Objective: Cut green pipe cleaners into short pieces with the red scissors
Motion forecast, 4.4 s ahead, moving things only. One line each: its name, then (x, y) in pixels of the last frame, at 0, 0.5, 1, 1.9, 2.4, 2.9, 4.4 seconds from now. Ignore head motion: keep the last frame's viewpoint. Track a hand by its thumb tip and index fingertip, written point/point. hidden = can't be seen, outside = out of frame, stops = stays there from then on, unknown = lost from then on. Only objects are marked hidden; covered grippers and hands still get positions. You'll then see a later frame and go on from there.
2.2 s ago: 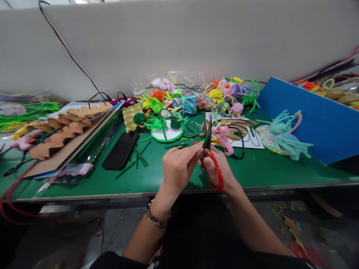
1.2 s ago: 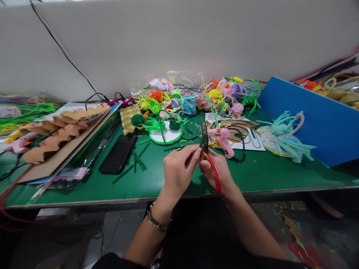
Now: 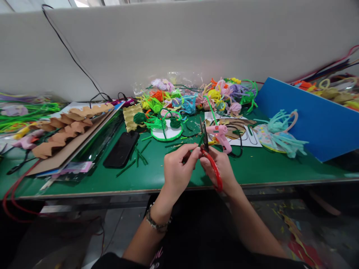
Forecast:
red-handled scissors: (207, 152) (212, 152) (214, 149) (230, 135) (224, 138) (210, 152) (206, 155)
dark green pipe cleaner: (200, 143) (203, 147) (203, 146) (202, 152) (201, 152) (207, 146) (200, 146)
left hand: (199, 149)/(202, 149) (200, 152)/(204, 153) (199, 152)/(202, 150) (203, 147)/(206, 151) (203, 148)/(201, 155) (206, 152)/(208, 158) (200, 151)/(200, 151)
right hand: (197, 158)/(195, 155) (204, 155)/(202, 160) (206, 150)/(201, 155) (211, 138)/(210, 142) (211, 139)/(208, 141) (203, 153)/(202, 153) (198, 156)/(204, 158)

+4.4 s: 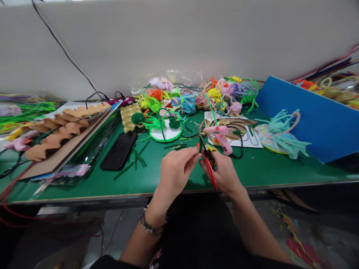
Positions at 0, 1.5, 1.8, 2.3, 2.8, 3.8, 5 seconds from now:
red-handled scissors: (206, 158) (205, 156) (206, 156) (206, 156) (211, 152) (211, 160) (217, 164)
left hand: (200, 154)/(200, 154) (201, 155)/(199, 161) (201, 156)/(199, 162) (201, 157)/(199, 162) (200, 157)/(199, 162) (198, 163)/(197, 172) (194, 159)/(199, 154)
right hand: (198, 159)/(204, 162) (197, 156)/(197, 158) (198, 157)/(200, 159) (198, 155)/(200, 160) (199, 154)/(202, 161) (208, 176)/(205, 171) (216, 184)/(211, 173)

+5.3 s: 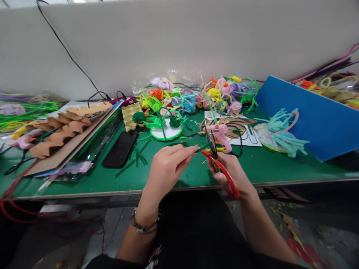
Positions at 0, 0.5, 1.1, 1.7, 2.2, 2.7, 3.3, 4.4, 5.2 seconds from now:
red-handled scissors: (215, 159) (215, 152) (210, 148) (212, 147) (212, 147) (207, 141) (191, 139) stops
dark green pipe cleaner: (202, 149) (189, 144) (164, 148) (146, 151) stops
dark green pipe cleaner: hidden hidden (175, 156) (178, 156) (183, 142) (190, 129) (182, 128) (185, 132) (187, 136)
left hand: (194, 154)/(199, 149) (184, 150)/(188, 146) (154, 149)/(151, 138) (176, 157)/(176, 155) (187, 141)/(186, 149) (192, 138)/(195, 140) (185, 134)/(184, 144) (188, 137)/(186, 147) (189, 140)/(186, 150)
right hand: (216, 175)/(211, 170) (208, 157)/(211, 166) (203, 152)/(207, 161) (206, 150)/(206, 159) (204, 150)/(205, 159) (200, 145)/(201, 146) (183, 150)/(190, 145) stops

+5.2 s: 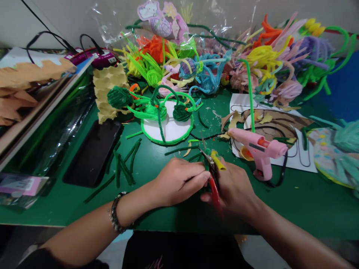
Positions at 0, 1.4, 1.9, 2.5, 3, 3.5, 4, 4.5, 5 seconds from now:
red-handled scissors: (212, 169) (223, 158) (250, 154) (258, 153) (255, 156) (256, 158) (245, 159) (263, 158) (257, 160)
dark green pipe cleaner: (207, 167) (183, 129) (212, 166) (219, 177) (220, 180) (217, 178) (216, 190) (217, 170) (216, 188)
left hand: (209, 173)/(200, 189) (178, 134)/(182, 145) (208, 167)/(207, 171) (216, 186)/(213, 196) (218, 191)/(216, 201) (211, 185)/(211, 199) (220, 206)/(220, 219) (202, 159)/(186, 183) (221, 189)/(204, 208)
right hand: (200, 197)/(206, 173) (221, 172)/(222, 182) (227, 160)/(222, 162) (231, 161)/(228, 164) (230, 172)/(226, 171) (228, 172)/(223, 172) (223, 168)/(223, 181) (237, 161)/(240, 177) (228, 161)/(231, 175)

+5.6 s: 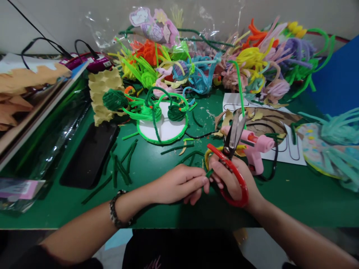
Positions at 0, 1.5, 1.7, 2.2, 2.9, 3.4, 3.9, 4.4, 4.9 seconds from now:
red-handled scissors: (228, 158) (206, 164) (206, 162) (206, 163) (205, 165) stops
dark green pipe cleaner: (208, 176) (193, 189) (197, 183) (202, 184) (200, 187) (200, 187) (200, 187) (195, 190) (195, 188)
left hand: (207, 179)/(204, 194) (198, 162)/(197, 180) (197, 161)/(199, 178) (202, 173)/(204, 192) (198, 167)/(201, 188) (199, 167)/(204, 188) (198, 167)/(203, 186) (199, 170)/(197, 190) (199, 168)/(197, 185)
right hand: (208, 160)/(216, 172) (200, 167)/(210, 168) (201, 166)/(209, 167) (202, 166)/(210, 168) (202, 168)/(210, 170) (203, 168)/(208, 168) (202, 169)/(209, 169) (196, 176)/(206, 169) (200, 172)/(206, 170)

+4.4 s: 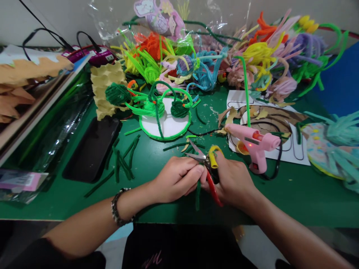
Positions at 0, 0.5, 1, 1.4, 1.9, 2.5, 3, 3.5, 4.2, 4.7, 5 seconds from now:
left hand: (203, 167)/(200, 186) (203, 165)/(200, 182) (201, 164)/(196, 185) (201, 165)/(195, 185) (201, 165)/(197, 185) (201, 166)/(191, 185) (201, 167)/(191, 185) (204, 168)/(203, 188) (205, 170)/(199, 189) stops
right hand: (199, 173)/(208, 166) (203, 169)/(209, 167) (197, 179)/(211, 167) (199, 175)/(211, 167) (205, 170)/(211, 167) (198, 186)/(208, 165) (199, 181)/(208, 164) (200, 175)/(207, 165) (196, 187)/(206, 165) (197, 192)/(206, 166) (198, 196)/(210, 172)

